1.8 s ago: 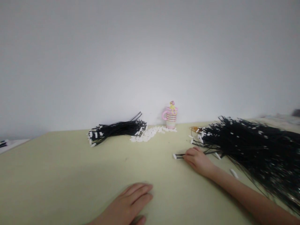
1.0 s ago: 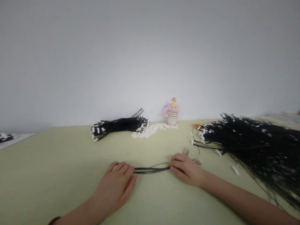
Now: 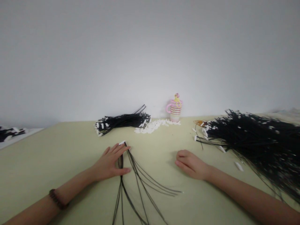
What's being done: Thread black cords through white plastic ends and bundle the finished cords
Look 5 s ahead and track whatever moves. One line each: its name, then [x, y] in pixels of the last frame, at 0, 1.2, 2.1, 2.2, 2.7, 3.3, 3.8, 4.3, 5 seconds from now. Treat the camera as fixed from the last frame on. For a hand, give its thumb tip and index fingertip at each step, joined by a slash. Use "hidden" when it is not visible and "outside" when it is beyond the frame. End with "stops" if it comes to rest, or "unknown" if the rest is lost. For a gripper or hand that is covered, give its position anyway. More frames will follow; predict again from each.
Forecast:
bunch of black cords with white end: [133, 178] [140, 178] [156, 185] [154, 184] [143, 187] [141, 190] [140, 191] [140, 191] [143, 191]
small white plastic end: hidden [155, 148] [162, 144] [159, 145] [156, 145] [154, 151] stops
left hand: [128, 169]/[129, 148] [133, 143]/[129, 141] [150, 149]/[150, 150] [149, 147]/[149, 149] [152, 149]/[152, 152] [150, 150]/[151, 153] [150, 150]/[151, 153] [150, 150]/[151, 155] [150, 152]/[151, 150]
right hand: [177, 163]/[181, 169] [157, 150]/[156, 149] [158, 148]/[160, 147] [157, 149]/[159, 149] [157, 149]/[153, 146] [157, 151]/[156, 149] stops

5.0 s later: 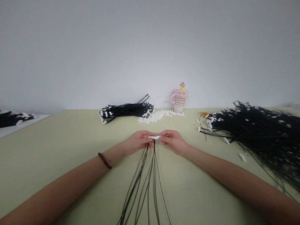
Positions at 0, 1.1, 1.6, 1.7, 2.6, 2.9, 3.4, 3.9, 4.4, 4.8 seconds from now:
bunch of black cords with white end: [146, 174] [161, 168] [156, 167] [155, 169] [156, 175] [157, 176] [158, 175] [161, 175] stops
left hand: [153, 139]/[154, 138] [152, 138]/[150, 132] [148, 131]/[148, 132] [148, 130]/[150, 134] [152, 136]/[154, 140] [153, 138]/[154, 143] stops
right hand: [160, 139]/[159, 137] [160, 137]/[160, 135] [161, 136]/[161, 134] [161, 136]/[161, 134] [160, 138]/[160, 135] [160, 139]/[161, 137] [160, 140]/[161, 138] [160, 142]/[160, 136] [153, 143]/[155, 150] [155, 144]/[156, 150]

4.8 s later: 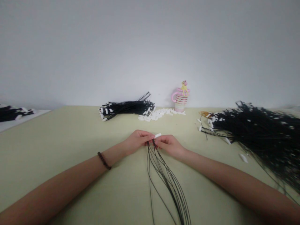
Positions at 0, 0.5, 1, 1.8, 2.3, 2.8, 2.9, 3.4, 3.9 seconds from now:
bunch of black cords with white end: [161, 173] [161, 173] [163, 172] [150, 162] [152, 165] [157, 167] [157, 173] [156, 177] [161, 178]
small white plastic end: [158, 136] [158, 136] [157, 134] [139, 123] [149, 131] [157, 138] [157, 138] [157, 138] [159, 138]
left hand: [154, 137]/[156, 141] [154, 137]/[156, 142] [154, 135]/[154, 140] [137, 124]/[137, 128] [147, 132]/[146, 137] [154, 139]/[153, 144] [154, 139]/[153, 144] [154, 140]/[153, 144] [156, 140]/[158, 144]
right hand: [155, 142]/[156, 149] [155, 143]/[157, 149] [153, 146]/[157, 152] [187, 195]/[189, 200] [143, 175]/[138, 186] [149, 167]/[142, 172] [143, 177]/[135, 201] [158, 161]/[166, 169] [157, 144]/[157, 143]

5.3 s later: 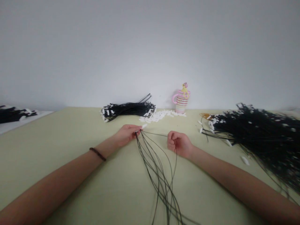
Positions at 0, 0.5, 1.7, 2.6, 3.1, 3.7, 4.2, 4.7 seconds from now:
bunch of black cords with white end: [157, 166] [140, 149] [162, 175] [163, 177] stops
small white plastic end: [144, 126] [122, 120] [155, 135] stops
left hand: [142, 128]/[143, 130] [119, 121]/[119, 122] [153, 137]/[153, 140] [153, 137]/[153, 142] [153, 138]/[153, 142] stops
right hand: [173, 140]/[170, 138] [168, 134]/[164, 134] [163, 143]/[164, 146] [160, 142]/[164, 145] [160, 143]/[163, 146] stops

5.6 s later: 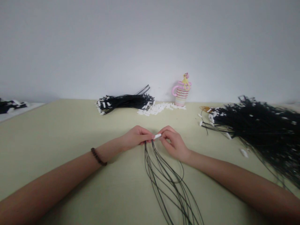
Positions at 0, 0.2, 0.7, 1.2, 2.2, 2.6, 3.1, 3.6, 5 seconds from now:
bunch of black cords with white end: [164, 174] [164, 173] [163, 170] [163, 170] [164, 174] [165, 174] [157, 160] [148, 167] [155, 166]
small white plastic end: [158, 136] [158, 133] [157, 132] [157, 131] [158, 134] [159, 135] [151, 121] [152, 129] [152, 132]
left hand: [155, 137]/[151, 144] [155, 135]/[152, 141] [154, 132]/[151, 138] [154, 131]/[152, 137] [155, 134]/[152, 141] [156, 135]/[153, 142] [148, 122]/[149, 126] [148, 128]/[143, 136] [150, 131]/[148, 136]
right hand: [163, 138]/[163, 142] [163, 137]/[162, 140] [161, 140]/[163, 143] [162, 137]/[161, 140] [163, 137]/[161, 141] [162, 137]/[162, 141] [161, 135]/[159, 138] [165, 140]/[158, 139] [179, 115]/[173, 114]

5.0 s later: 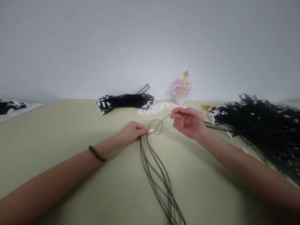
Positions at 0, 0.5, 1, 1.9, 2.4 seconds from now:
right hand: [179, 113]/[172, 112] [203, 85]/[196, 86] [160, 134]/[162, 137] [162, 135]/[163, 139] [163, 135]/[163, 139]

